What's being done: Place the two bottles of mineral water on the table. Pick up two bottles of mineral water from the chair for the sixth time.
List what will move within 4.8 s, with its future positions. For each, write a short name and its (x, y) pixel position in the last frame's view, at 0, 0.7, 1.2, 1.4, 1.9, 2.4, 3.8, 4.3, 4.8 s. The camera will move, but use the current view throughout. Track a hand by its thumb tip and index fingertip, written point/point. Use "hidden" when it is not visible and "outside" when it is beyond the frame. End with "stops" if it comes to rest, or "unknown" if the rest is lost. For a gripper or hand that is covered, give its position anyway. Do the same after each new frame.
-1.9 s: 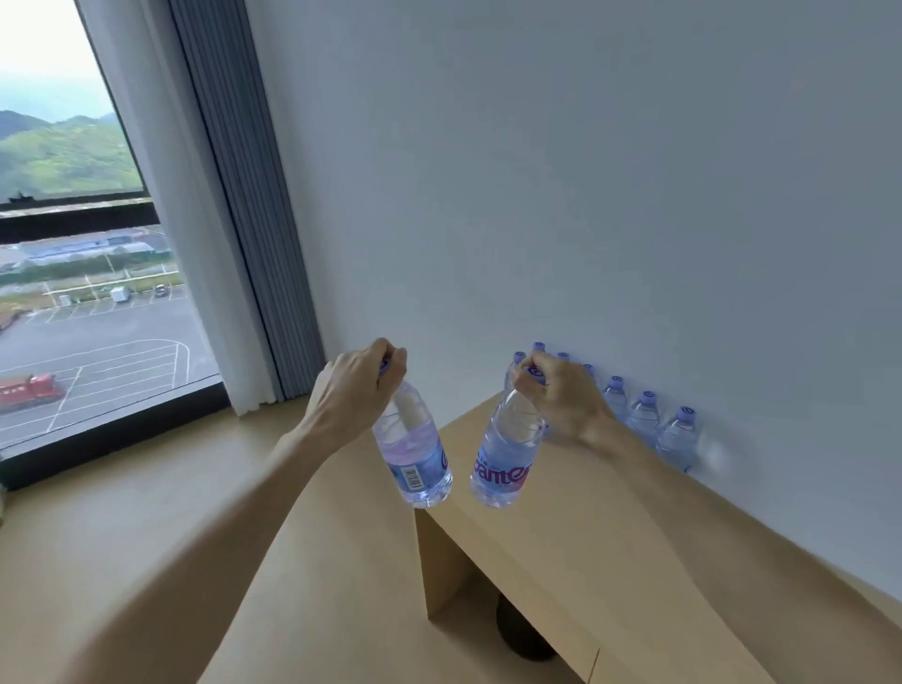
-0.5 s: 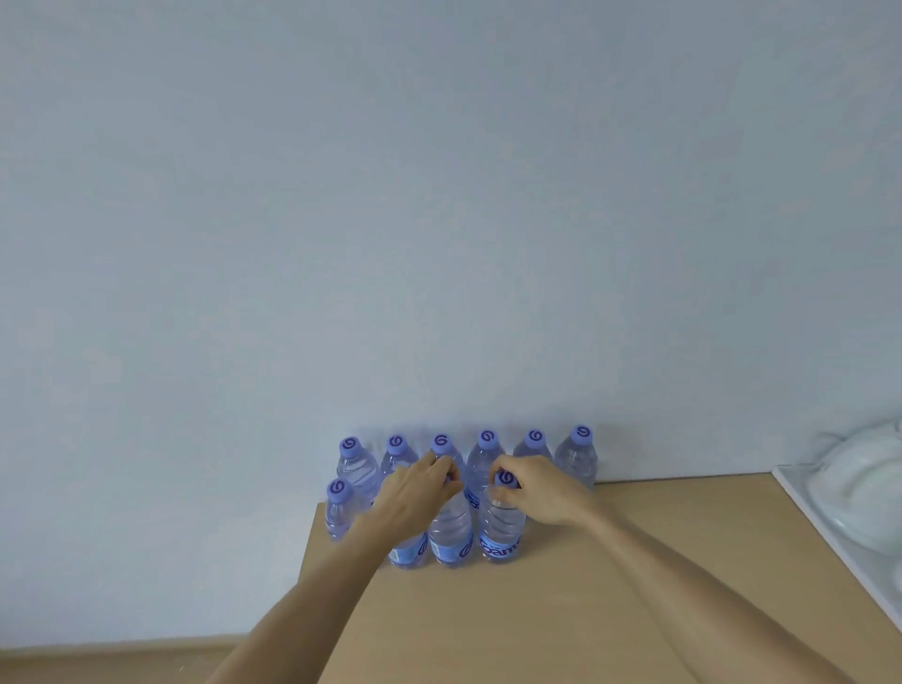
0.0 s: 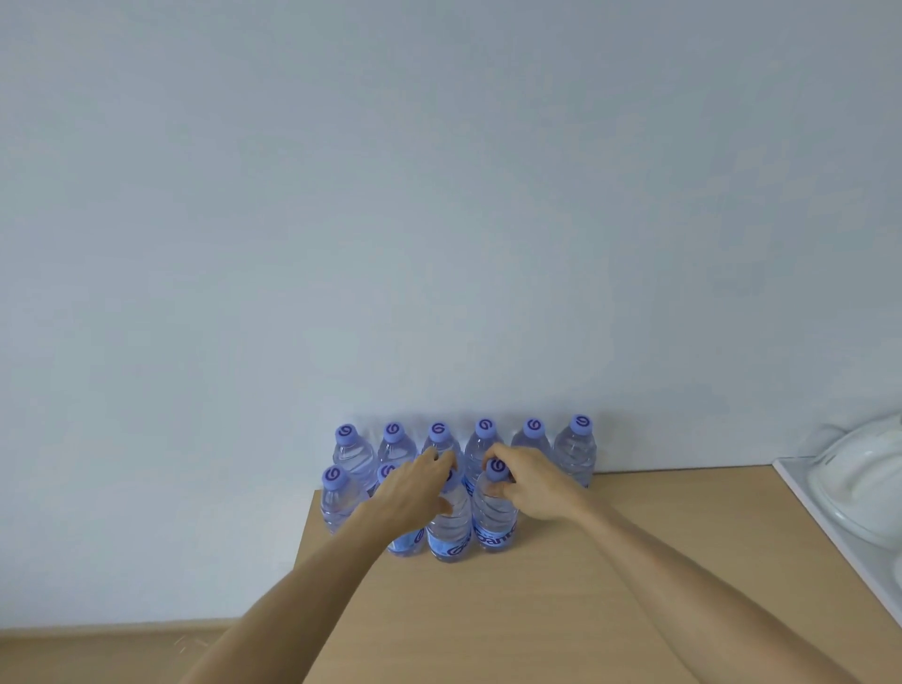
left hand: (447, 504)/(440, 476) (450, 464)/(447, 442) (620, 355)/(625, 362) outside unknown
right hand: (488, 483)/(490, 470) (495, 473)/(501, 451) (690, 442)/(703, 438) outside unknown

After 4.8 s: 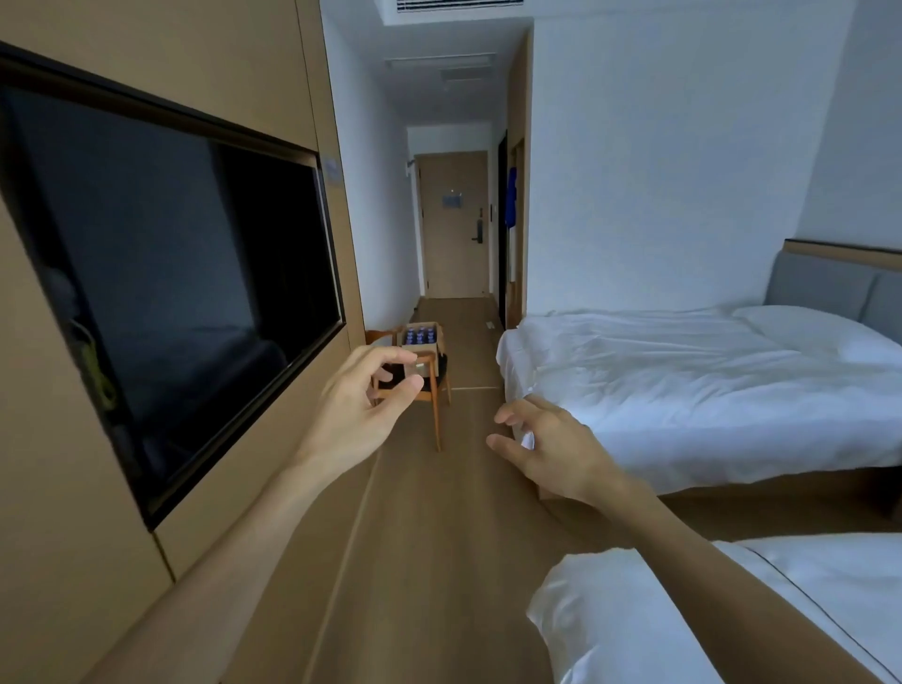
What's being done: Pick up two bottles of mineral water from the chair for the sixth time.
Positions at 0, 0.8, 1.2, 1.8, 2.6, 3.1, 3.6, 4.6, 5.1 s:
left hand: (416, 379)/(420, 361) (429, 288)/(427, 280) (432, 277)/(432, 273) (444, 263)/(444, 261) (435, 265)/(436, 264) (429, 277)/(430, 276) (418, 293)/(418, 294) (423, 330)/(422, 331) (420, 316)/(417, 317)
right hand: (492, 435)/(496, 419) (461, 322)/(461, 315) (464, 307)/(466, 302) (469, 287)/(471, 285) (455, 281)/(456, 280) (448, 286)/(448, 289) (436, 302)/(436, 304) (436, 333)/(430, 332) (428, 319)/(428, 317)

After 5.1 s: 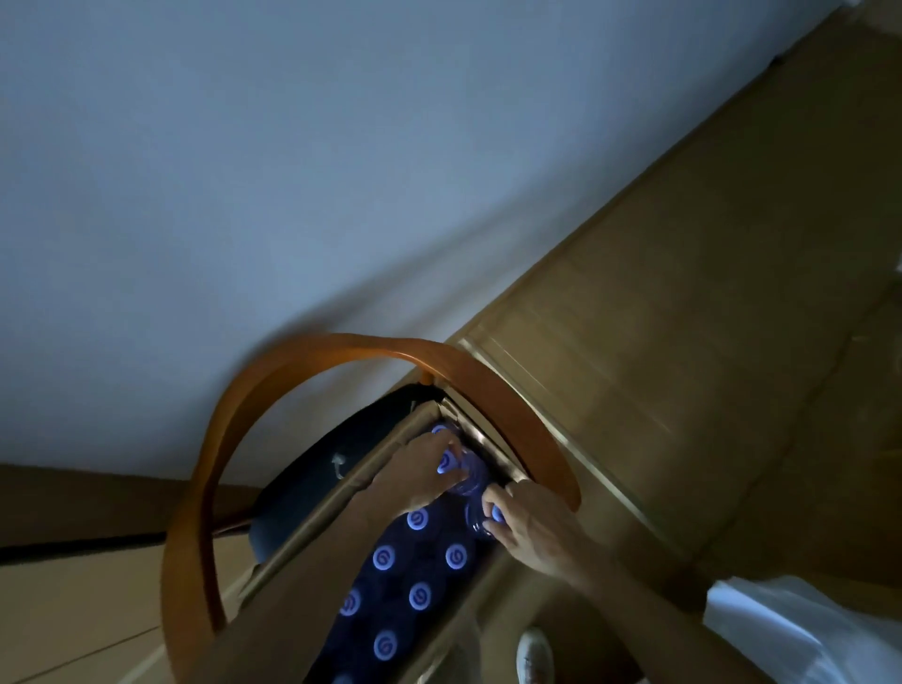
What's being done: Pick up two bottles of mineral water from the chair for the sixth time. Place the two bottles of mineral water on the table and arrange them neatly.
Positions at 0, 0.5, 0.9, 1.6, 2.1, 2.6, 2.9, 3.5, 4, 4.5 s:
clear water bottle with blue cap: (464, 472) (378, 597) outside hidden hidden hidden hidden hidden hidden hidden
clear water bottle with blue cap: (483, 518) (513, 585) outside hidden hidden hidden hidden hidden hidden hidden
left hand: (465, 472)/(458, 456) (320, 555)/(315, 550) unknown
right hand: (481, 523)/(487, 510) (492, 529)/(501, 519) outside unknown

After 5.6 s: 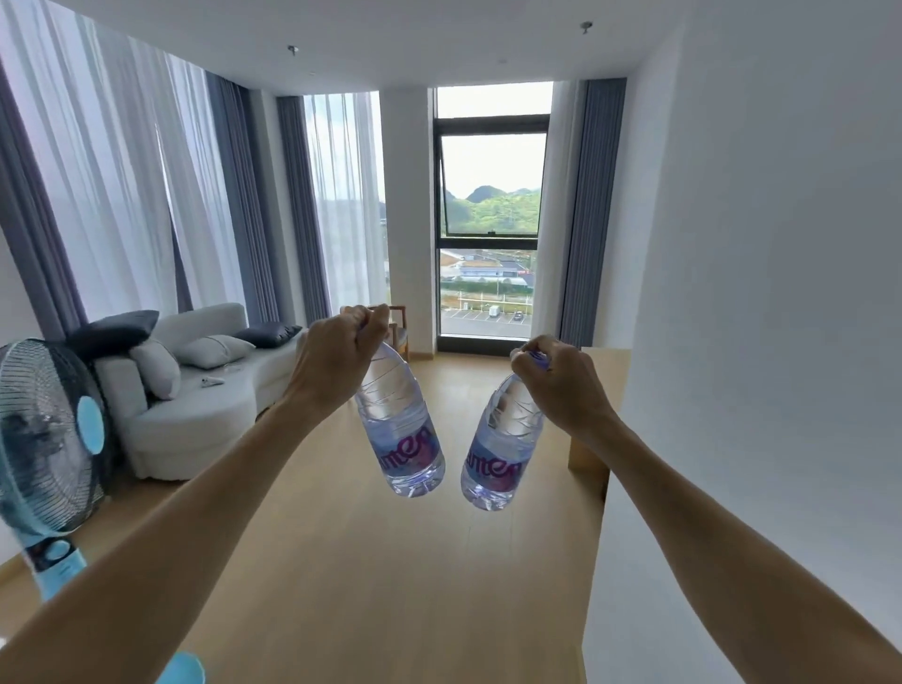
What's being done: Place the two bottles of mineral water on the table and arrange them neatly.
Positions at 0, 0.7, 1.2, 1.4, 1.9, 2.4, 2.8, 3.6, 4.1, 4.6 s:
clear water bottle with blue cap: (397, 422) (433, 317) (467, 292) (482, 287) (526, 272) (577, 269) (612, 270) (649, 293) (651, 299) (650, 300)
clear water bottle with blue cap: (503, 439) (484, 333) (506, 303) (518, 297) (548, 282) (592, 277) (628, 284) (656, 305) (658, 312) (658, 313)
left hand: (384, 304)/(377, 339) (429, 264)/(424, 282) (466, 255)/(461, 268) (481, 253)/(476, 266) (530, 253)/(527, 265) (594, 265)/(591, 274) (637, 288)/(629, 294) (682, 332)/(677, 336) (675, 343)/(678, 345) (672, 345)/(678, 342)
right hand: (515, 353)/(514, 358) (495, 293)/(495, 297) (514, 276)/(514, 279) (528, 275)/(528, 279) (565, 275)/(564, 279) (625, 285)/(624, 290) (663, 304)/(662, 308) (683, 339)/(686, 341) (675, 346)/(683, 347) (675, 350)/(683, 348)

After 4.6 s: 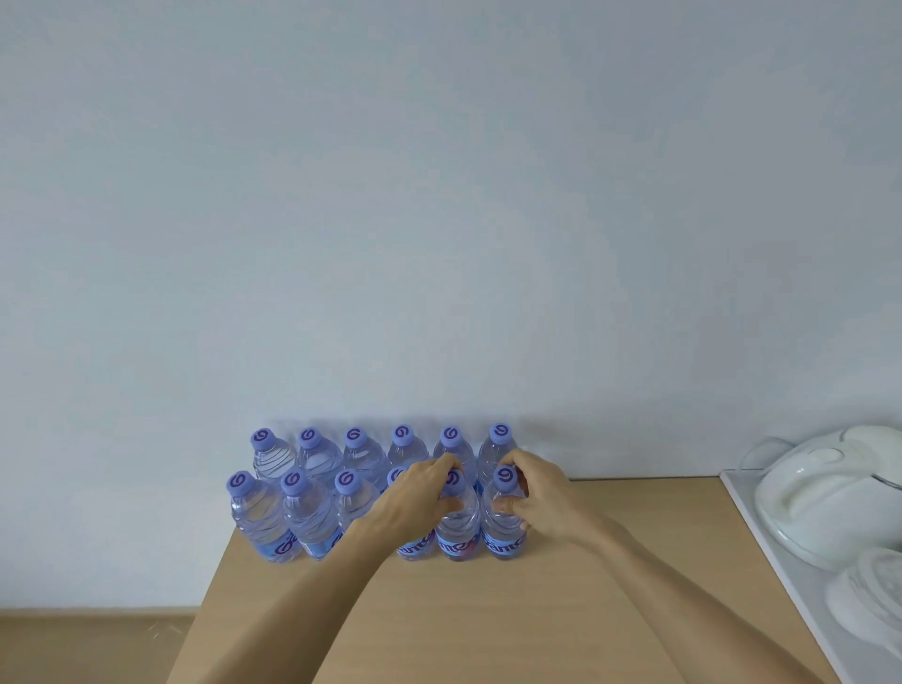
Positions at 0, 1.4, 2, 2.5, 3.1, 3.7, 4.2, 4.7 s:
left hand: (460, 497)/(455, 475) (252, 443)/(256, 421) (267, 445)/(262, 434) (270, 447)/(262, 433) (269, 446)/(263, 432) (363, 441)/(344, 427) stops
right hand: (496, 501)/(504, 480) (300, 443)/(303, 414) (290, 445)/(318, 434) (296, 450)/(321, 431) (310, 448)/(318, 417) (405, 443)/(395, 419) stops

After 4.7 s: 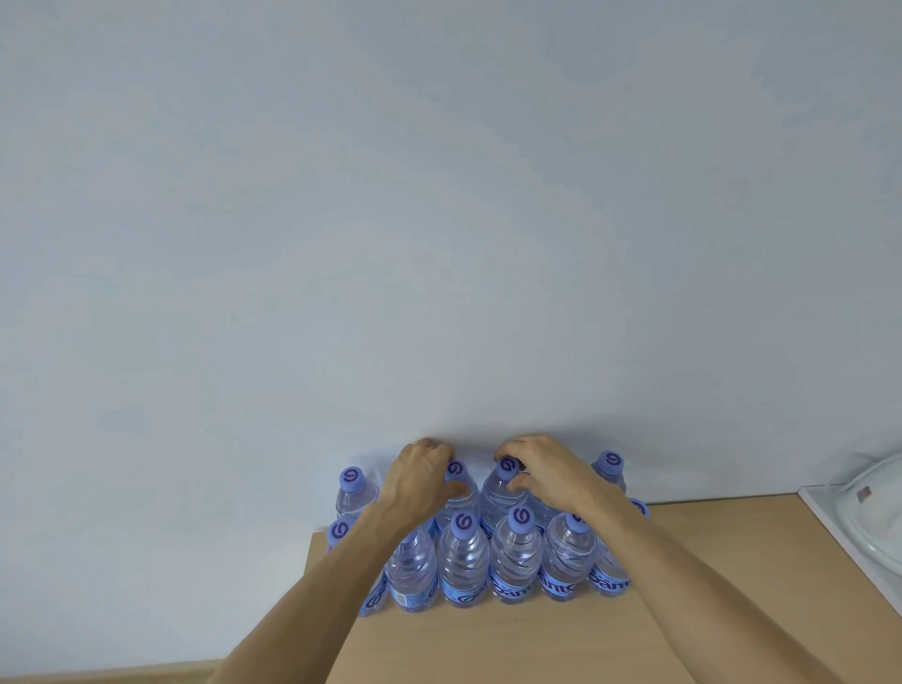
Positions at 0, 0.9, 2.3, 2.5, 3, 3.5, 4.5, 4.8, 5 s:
left hand: (467, 482)/(446, 464) (458, 480)/(452, 455) (564, 473)/(577, 457) (572, 469)/(557, 449) (568, 476)/(557, 454) (518, 443)/(516, 431) (351, 543)/(334, 524) (343, 547)/(337, 524) (350, 550)/(341, 528)
right hand: (508, 480)/(495, 451) (500, 487)/(508, 458) (607, 477)/(607, 451) (606, 477)/(607, 455) (611, 476)/(606, 457) (571, 446)/(578, 425) (401, 547)/(391, 518) stops

